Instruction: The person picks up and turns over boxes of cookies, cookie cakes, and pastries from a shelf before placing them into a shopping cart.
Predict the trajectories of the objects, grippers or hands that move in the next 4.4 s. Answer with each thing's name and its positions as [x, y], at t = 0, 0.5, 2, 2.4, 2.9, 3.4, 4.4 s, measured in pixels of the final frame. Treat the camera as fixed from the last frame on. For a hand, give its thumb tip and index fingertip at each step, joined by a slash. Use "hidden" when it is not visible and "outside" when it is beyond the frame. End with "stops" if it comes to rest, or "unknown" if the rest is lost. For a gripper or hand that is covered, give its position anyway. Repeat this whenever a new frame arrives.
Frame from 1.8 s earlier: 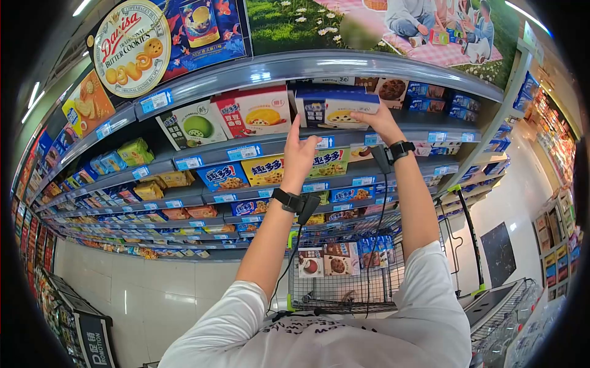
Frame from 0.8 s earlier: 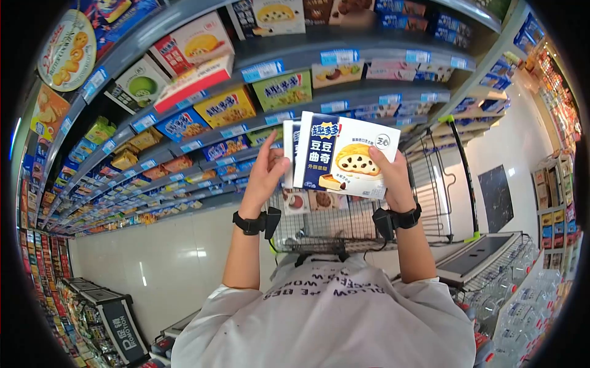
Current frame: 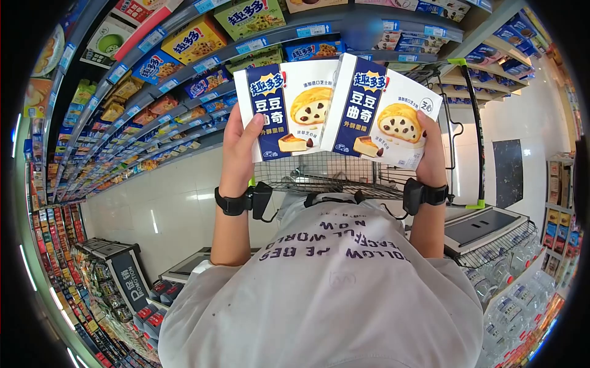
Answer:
blue and white cheese cookie box: [385, 114] [395, 115] [306, 109] [316, 115] [389, 155] [420, 159] [436, 147]
blue and white cheese cookie box: [288, 109] [293, 104] [280, 85] [256, 121] [318, 163] [337, 163] [319, 146]
left hand: [259, 114]/[258, 96] [252, 114]/[251, 98] [238, 116]/[247, 96] [245, 115]/[238, 98] [298, 152]/[296, 136] [301, 150]/[317, 140] [288, 159]/[292, 131]
right hand: [418, 114]/[408, 109] [434, 120]/[423, 110] [335, 107]/[339, 86] [345, 105]/[345, 100] [431, 158]/[428, 133] [459, 166]/[451, 157] [456, 168]/[450, 140]

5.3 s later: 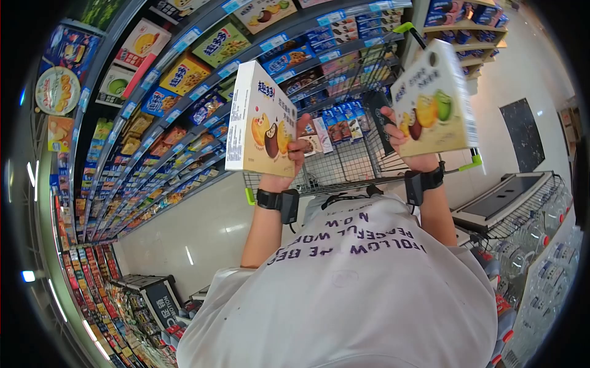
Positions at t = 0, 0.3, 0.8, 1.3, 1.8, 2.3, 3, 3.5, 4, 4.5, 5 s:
blue and white cheese cookie box: [433, 101] [440, 105] [439, 123] [436, 120] [430, 116] [423, 113] [444, 160] [384, 163] [396, 110] [331, 134] [341, 142]
blue and white cheese cookie box: [262, 121] [255, 130] [249, 139] [263, 129] [256, 136] [250, 143] [243, 158] [282, 169] [277, 130] [270, 123] [319, 108]
left hand: [268, 127]/[296, 115] [270, 131]/[299, 127] [273, 136]/[301, 127] [284, 137]/[309, 132] [270, 140]/[291, 140] [273, 142]/[287, 144] [269, 140]/[296, 118] [275, 136]/[294, 118] [240, 144]/[229, 132] [273, 132]/[283, 123] [310, 154]/[277, 110]
right hand: [421, 110]/[393, 104] [424, 109]/[392, 103] [421, 116]/[387, 100] [420, 120]/[399, 118] [419, 125]/[394, 126] [413, 124]/[391, 119] [425, 128]/[378, 125] [411, 122]/[389, 115] [432, 118]/[424, 107] [361, 116]/[359, 103] [370, 131]/[367, 108]

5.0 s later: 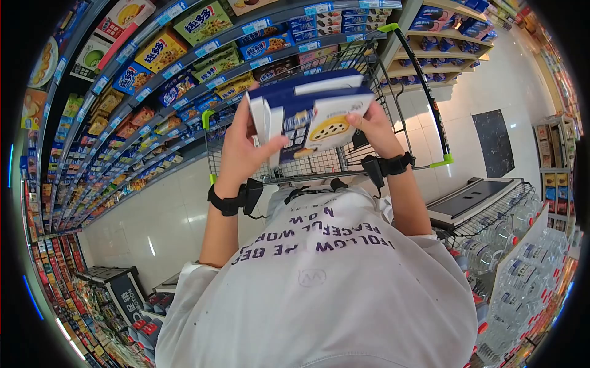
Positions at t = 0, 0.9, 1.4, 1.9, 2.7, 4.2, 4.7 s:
blue and white cheese cookie box: [318, 124] [313, 124] [310, 125] [281, 110] [269, 162] [252, 143] [243, 160]
blue and white cheese cookie box: [300, 87] [295, 134] [262, 133] [294, 137] [258, 136] [231, 137] hidden
left hand: [286, 133]/[257, 85] [272, 109]/[282, 95] [277, 126]/[255, 102] [252, 132]/[270, 130] [240, 152]/[230, 134] [243, 141]/[246, 147] [238, 151]/[237, 153]
right hand: [348, 116]/[346, 94] [330, 126]/[315, 134] [333, 107]/[328, 108] [327, 104]/[315, 84] [305, 140]/[293, 120] [254, 135]/[260, 141] [245, 158]/[252, 165]

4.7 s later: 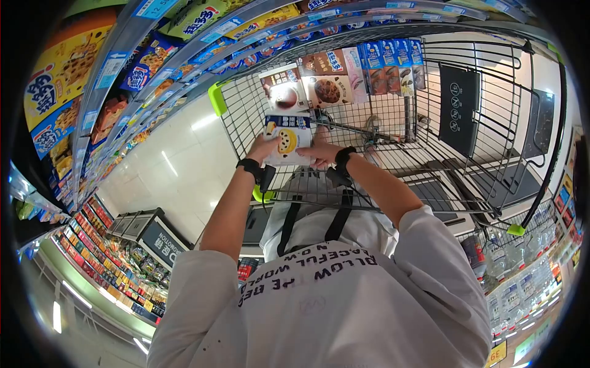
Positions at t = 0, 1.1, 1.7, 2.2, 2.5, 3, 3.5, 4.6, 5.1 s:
blue and white cheese cookie box: [289, 140] [295, 137] [284, 117] [286, 92] [282, 93] [277, 91] [266, 100] stops
left hand: [283, 135]/[279, 131] [287, 139]/[285, 136] [278, 129]/[275, 124] [264, 112]/[271, 113] [265, 107]/[272, 107] [269, 110]/[272, 110] [267, 111]/[276, 113] [293, 199]/[282, 193] [160, 168]/[145, 130]
right hand: [297, 150]/[305, 150] [306, 153]/[317, 140] [298, 128]/[305, 109] [296, 107]/[304, 85] [294, 108]/[301, 87] [294, 103]/[307, 87] [327, 119]/[325, 111] [434, 212]/[428, 197] unknown

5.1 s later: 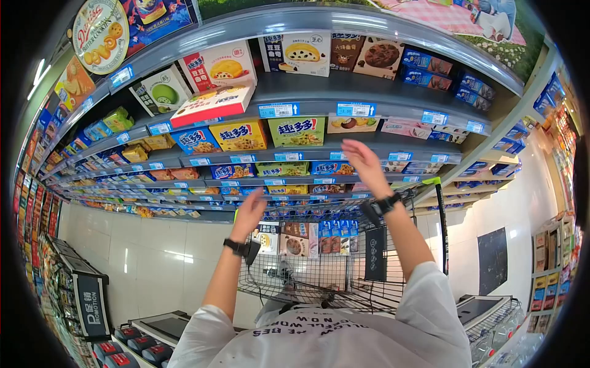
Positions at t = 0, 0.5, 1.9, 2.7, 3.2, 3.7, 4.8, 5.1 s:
green cookie box: [297, 131] [297, 132] [389, 294] [384, 293] [386, 298] [377, 297] [390, 292] [397, 300]
left hand: [264, 202]/[261, 191] [288, 143]/[267, 130] [366, 298]/[358, 262] [365, 312]/[356, 274] [371, 325]/[368, 288] [343, 288]/[350, 272] [364, 307]/[362, 285] [365, 315]/[366, 283]
right hand: [349, 154]/[346, 141] [319, 135]/[328, 117] [411, 320]/[436, 275] [411, 316]/[427, 288] [408, 314]/[422, 285] [416, 315]/[424, 295] [423, 302]/[423, 286] [419, 332]/[427, 326]

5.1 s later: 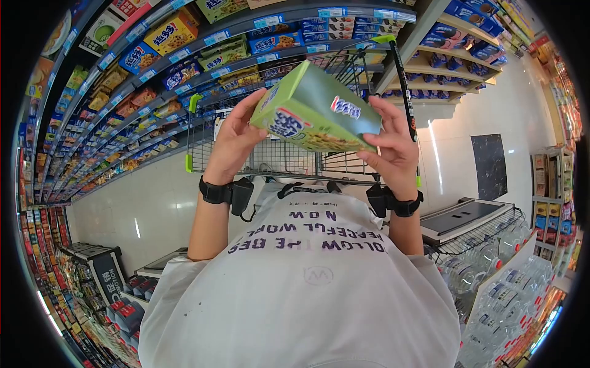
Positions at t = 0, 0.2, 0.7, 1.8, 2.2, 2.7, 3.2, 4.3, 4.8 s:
green cookie box: [315, 112] [311, 138] [309, 139] [282, 132] [282, 128] [280, 135] [286, 142] stops
left hand: [269, 130]/[264, 91] [273, 121]/[266, 84] [267, 118]/[259, 75] [238, 120]/[258, 110] [236, 113]/[250, 105] [239, 126]/[245, 110] [248, 156]/[252, 114] [240, 121]/[249, 127] [245, 120]/[252, 132]
right hand: [359, 157]/[363, 138] [358, 172]/[358, 163] [355, 174]/[358, 149] [305, 169]/[305, 113] [322, 146]/[317, 130] [322, 140]/[318, 129] [329, 155]/[328, 125] [334, 135]/[321, 132] [329, 128]/[316, 134]

